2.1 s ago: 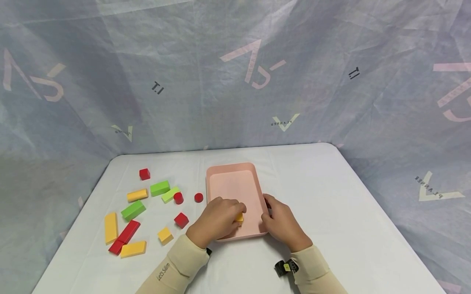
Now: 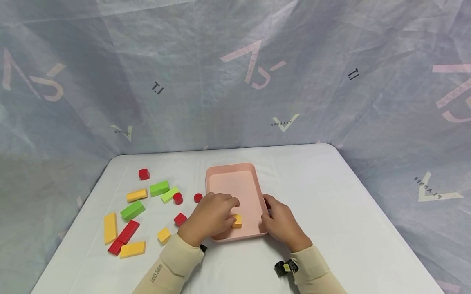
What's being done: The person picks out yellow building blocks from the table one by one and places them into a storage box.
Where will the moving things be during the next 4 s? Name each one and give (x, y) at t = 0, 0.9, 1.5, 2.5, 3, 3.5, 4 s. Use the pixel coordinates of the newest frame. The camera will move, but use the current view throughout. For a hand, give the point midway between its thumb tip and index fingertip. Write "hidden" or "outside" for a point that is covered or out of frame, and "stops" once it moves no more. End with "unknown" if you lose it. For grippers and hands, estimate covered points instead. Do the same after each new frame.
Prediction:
left hand: (235, 212) (219, 210) (204, 211) (187, 216) (181, 221) (174, 227) (173, 235)

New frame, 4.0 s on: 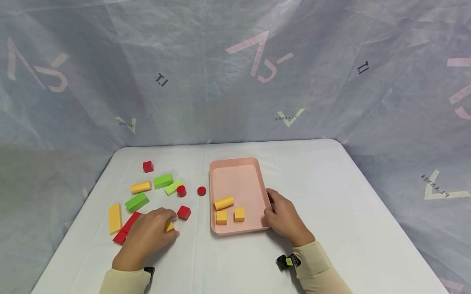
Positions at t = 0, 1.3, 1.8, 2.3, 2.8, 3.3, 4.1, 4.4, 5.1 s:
yellow cube block: (169, 226) (171, 223) (179, 220) (188, 213) (196, 207) (205, 204) (216, 203) (219, 202) (223, 204)
left hand: (177, 228) (178, 225) (185, 221) (193, 214) (201, 208) (210, 205) (221, 203) (224, 203) (228, 205)

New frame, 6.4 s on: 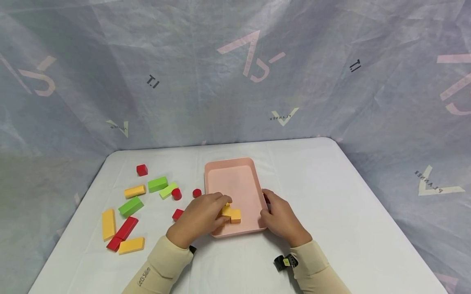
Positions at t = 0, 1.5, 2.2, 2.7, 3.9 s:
left hand: (228, 211) (214, 204) (199, 203) (185, 201) (160, 196)

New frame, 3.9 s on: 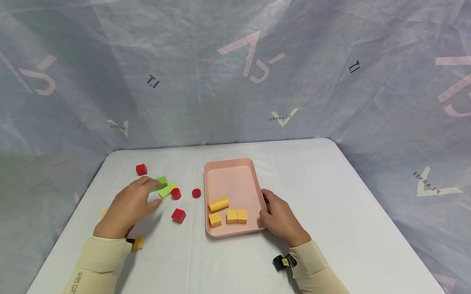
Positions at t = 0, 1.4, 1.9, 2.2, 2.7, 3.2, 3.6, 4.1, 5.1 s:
left hand: (160, 195) (141, 198) (142, 198) (142, 197) (142, 196) (142, 194) (142, 194) (142, 194) (140, 189)

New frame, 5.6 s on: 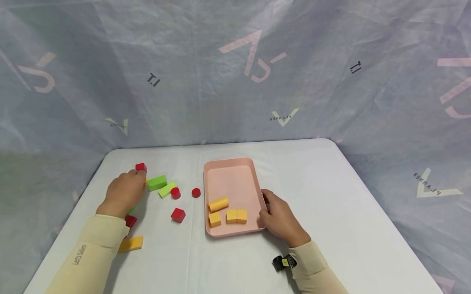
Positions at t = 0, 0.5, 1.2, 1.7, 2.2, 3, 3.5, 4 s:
yellow cylinder block: (146, 182) (152, 178) (161, 177) (169, 178) (175, 178) (188, 177) (195, 177) (200, 179)
left hand: (144, 183) (147, 181) (156, 180) (165, 181) (174, 181) (188, 181) (195, 182) (200, 184)

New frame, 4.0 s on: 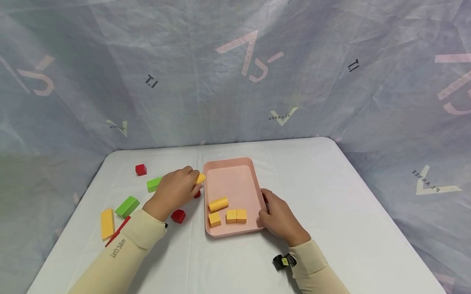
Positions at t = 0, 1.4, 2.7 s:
yellow cylinder block: (199, 179) (218, 183) (221, 189)
left hand: (199, 184) (218, 188) (222, 194)

